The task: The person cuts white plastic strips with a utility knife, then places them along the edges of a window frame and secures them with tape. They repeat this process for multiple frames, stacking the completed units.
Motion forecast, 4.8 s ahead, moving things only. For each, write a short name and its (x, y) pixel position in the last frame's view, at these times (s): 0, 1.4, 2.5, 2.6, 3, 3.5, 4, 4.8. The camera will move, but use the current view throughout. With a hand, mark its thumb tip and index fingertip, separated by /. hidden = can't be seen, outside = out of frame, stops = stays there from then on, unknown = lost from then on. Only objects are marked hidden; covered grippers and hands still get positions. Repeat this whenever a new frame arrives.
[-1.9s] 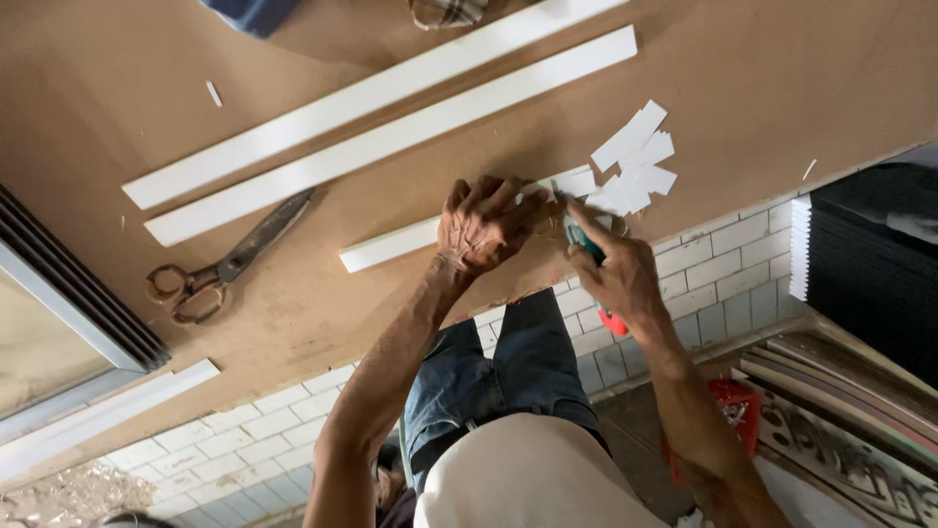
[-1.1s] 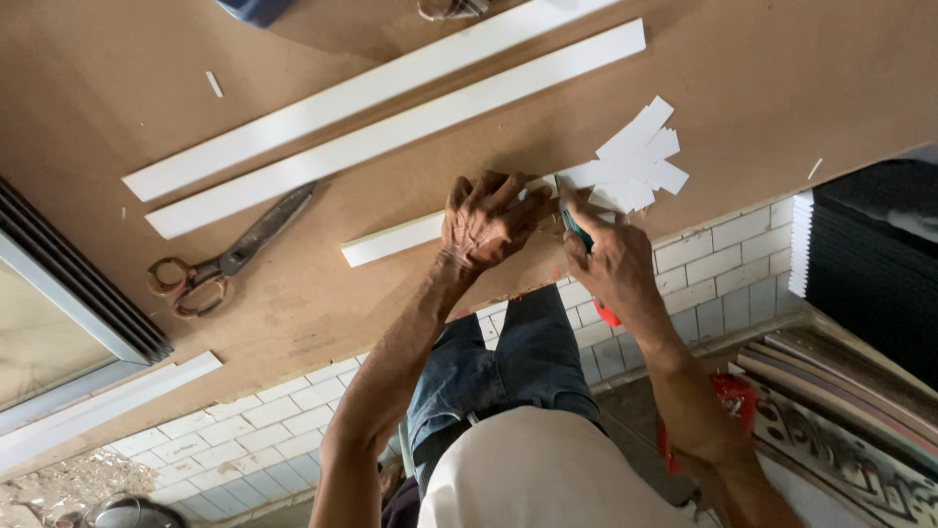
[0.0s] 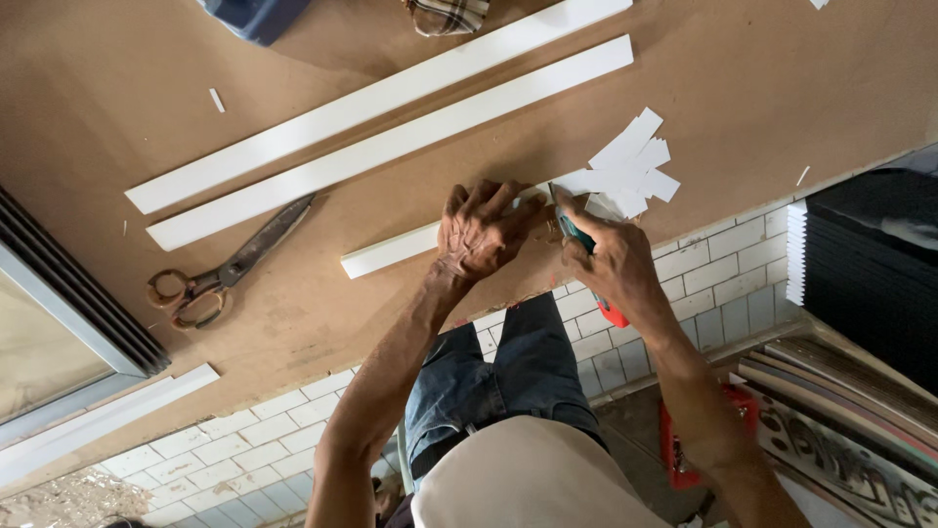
teal and red utility knife: (583, 245) (584, 251) (582, 241) (582, 241) (586, 267) (610, 246) (643, 224) (700, 186)
stack of short white plastic strips: (437, 236) (438, 242) (433, 233) (433, 233) (434, 234) (434, 235) (438, 231) (461, 227)
pile of white plastic offcuts: (630, 166) (630, 166) (630, 166) (630, 166) (630, 166) (647, 155) (676, 136) (676, 136)
left hand: (530, 220)/(542, 197) (529, 230)/(543, 208) (524, 222)/(535, 197) (528, 220)/(537, 198) (524, 223)/(536, 196) (526, 223)/(538, 198) (513, 229)/(537, 174) (401, 269)/(396, 243)
right hand: (573, 241)/(560, 193) (570, 245)/(561, 199) (565, 236)/(558, 187) (564, 235)/(558, 187) (570, 258)/(560, 211) (594, 239)/(593, 197) (633, 197)/(653, 145) (527, 221)/(519, 198)

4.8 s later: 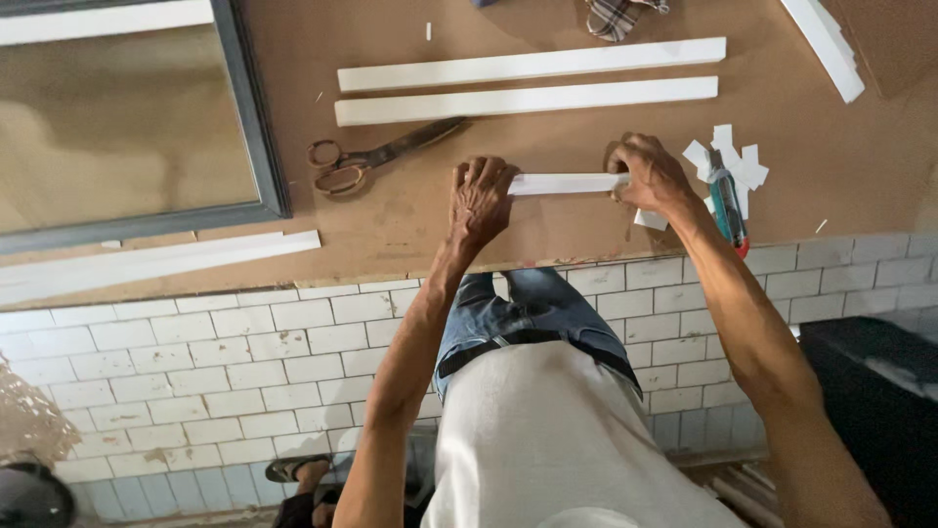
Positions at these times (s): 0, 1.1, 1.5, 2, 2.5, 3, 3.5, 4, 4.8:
stack of short white plastic strips: (557, 183) (425, 241) (406, 239) (420, 238) (419, 246) stops
pair of long white plastic strips: (132, 265) (132, 265) (176, 278) (195, 285) (218, 297) (213, 303) (221, 299) (243, 304) (349, 302)
left hand: (512, 191)/(520, 166) (285, 310)/(267, 293) (210, 309)/(200, 288) (227, 293)/(223, 276) (238, 293)/(239, 283) (213, 296)/(212, 291) (213, 294)/(216, 281) (243, 301)/(247, 291) (271, 332)/(272, 304)
right hand: (609, 191)/(612, 166) (464, 249)/(458, 228) (430, 252)/(426, 224) (460, 250)/(454, 216) (356, 292)/(345, 272) (326, 305)/(332, 293) (332, 311)/(329, 293) (327, 279)/(329, 281) (471, 283)/(482, 265)

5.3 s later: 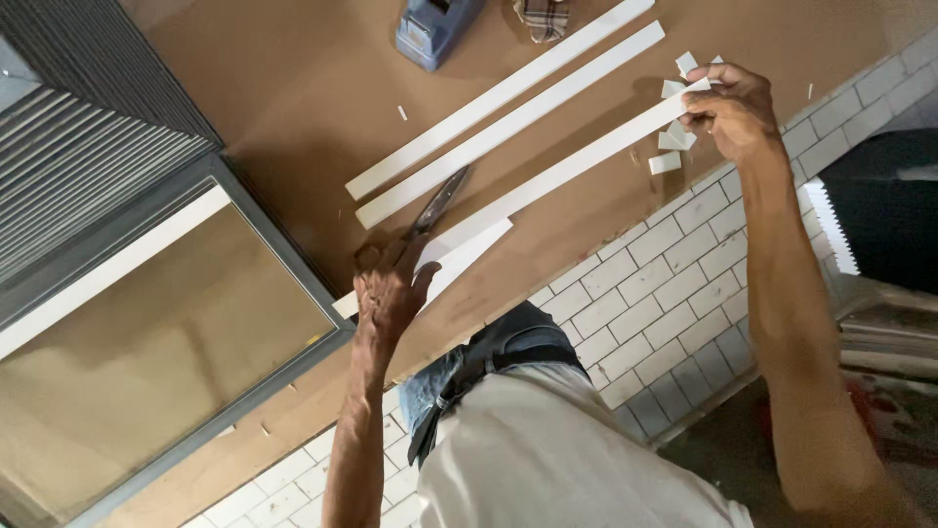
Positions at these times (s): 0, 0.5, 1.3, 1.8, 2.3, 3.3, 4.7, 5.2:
pair of long white plastic strips: (520, 197) (540, 159) (520, 128) hidden hidden hidden hidden hidden
stack of long white plastic strips: (513, 123) (513, 123) (513, 123) (523, 133) (616, 152) (254, 429) (203, 460) (203, 460)
long white plastic strip: hidden hidden hidden hidden hidden hidden (176, 406) (165, 434)
left hand: (437, 261)/(427, 231) (417, 244)/(409, 239) (386, 218)/(348, 209) (386, 216)/(351, 209) (519, 180)/(513, 137) (247, 445)/(229, 431) (97, 461)/(86, 458) (109, 489)/(91, 487)
right hand: (688, 98)/(690, 75) (678, 72)/(677, 66) (636, 57)/(662, 18) (643, 58)/(648, 44) unknown

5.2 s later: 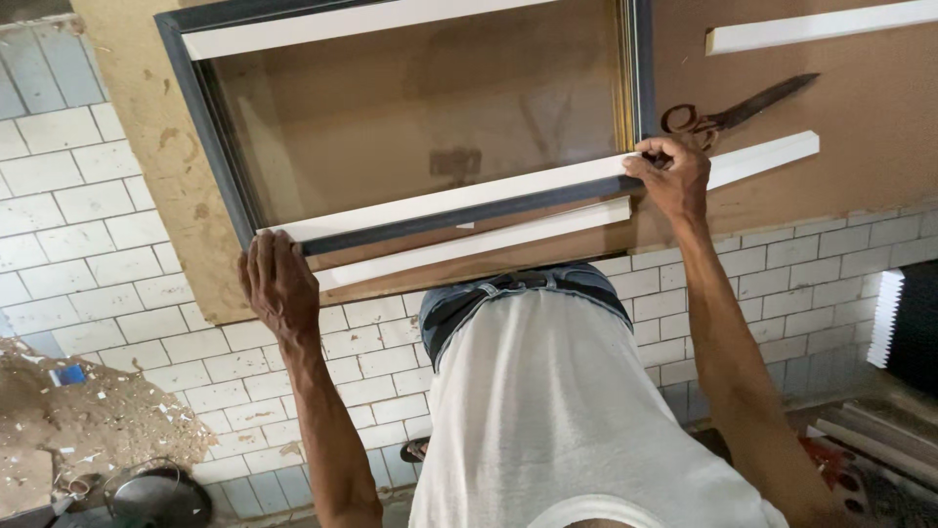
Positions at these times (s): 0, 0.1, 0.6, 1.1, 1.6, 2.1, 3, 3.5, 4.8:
stack of short white plastic strips: (747, 161) (747, 161) (747, 161) (720, 173) (720, 173) (734, 166) (705, 175) (707, 181) (718, 180)
left hand: (294, 243)/(283, 232) (296, 252)/(281, 238) (290, 260)/(274, 243) (339, 216)/(322, 201) (502, 211)/(507, 197) (565, 222)/(567, 204) (572, 248)/(567, 235) (575, 237)/(571, 225) (559, 235)/(554, 223)
right hand: (625, 160)/(639, 151) (631, 162)/(644, 152) (636, 170)/(647, 162) (716, 194)/(717, 171) (715, 187)/(717, 175) (709, 204)/(711, 195) (688, 184)/(695, 153) (684, 196)/(695, 174) (706, 170)/(724, 171)

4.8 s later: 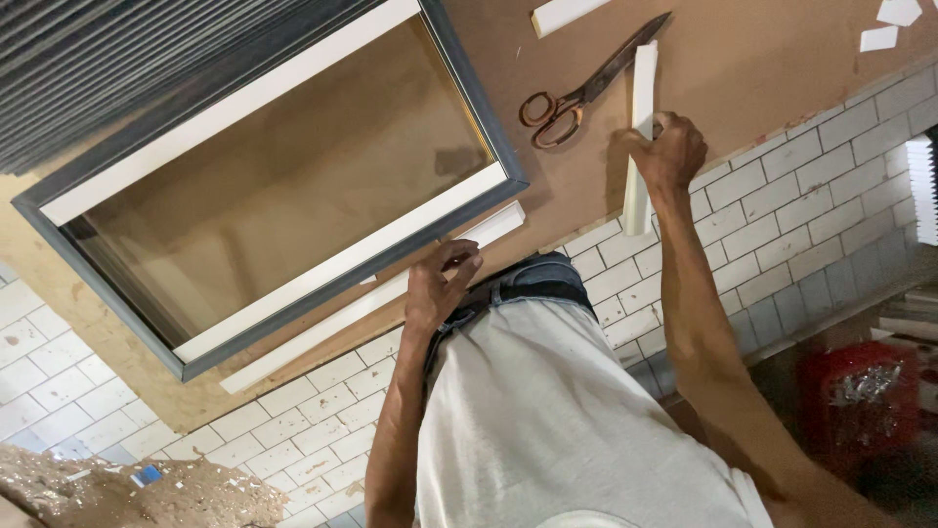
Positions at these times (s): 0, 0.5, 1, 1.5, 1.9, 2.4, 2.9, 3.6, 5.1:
stack of short white plastic strips: (640, 138) (651, 140) (620, 125) (572, 126) (573, 128) (582, 134) stops
large rusty scissors: (589, 89) (599, 79) outside outside stops
blue tape dispenser: hidden hidden hidden hidden hidden outside outside (689, 98) (689, 98)
left hand: (477, 258)/(473, 246) (587, 103)/(592, 62) outside (493, 66)/(474, 38) (494, 186)/(487, 168) (507, 213)/(501, 194) (446, 202)/(440, 191) (453, 231)/(448, 217) (482, 224)/(479, 206)
right hand: (627, 130)/(648, 125) (625, 137)/(657, 125) (597, 127)/(617, 114) (559, 133)/(571, 107) (569, 121)/(585, 106) outside outside (753, 180)/(765, 157) (595, 183)/(592, 184)

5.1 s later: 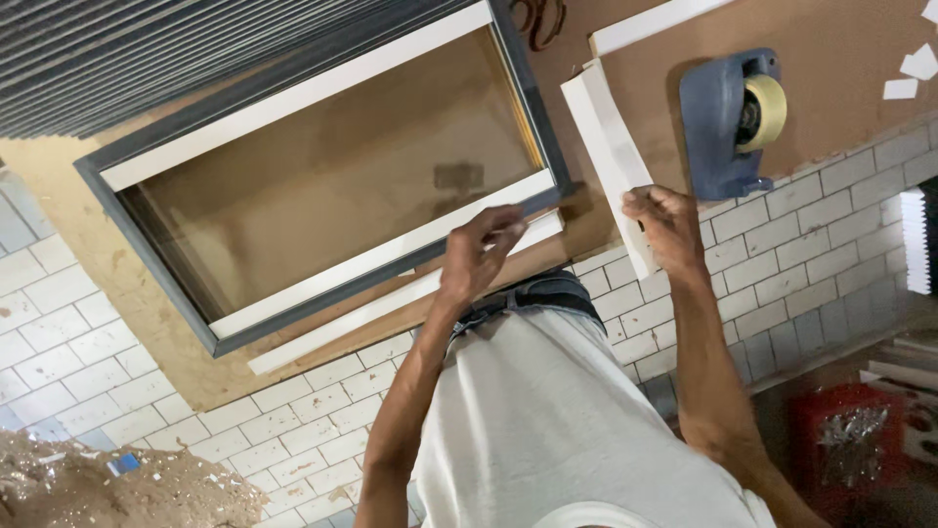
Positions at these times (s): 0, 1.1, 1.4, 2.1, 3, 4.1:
short white plastic strip: (608, 176) (504, 161) (506, 105) (518, 101) stops
left hand: (520, 227)/(516, 209) (508, 166)/(509, 173) (504, 89)/(465, 35) (506, 73)/(480, 18) (545, 260)/(551, 254) (576, 269)/(578, 244)
right hand: (627, 199)/(623, 201) (555, 247)/(552, 244) (543, 190)/(545, 205) (553, 203)/(572, 202) (746, 186)/(742, 175) (740, 223)/(740, 221)

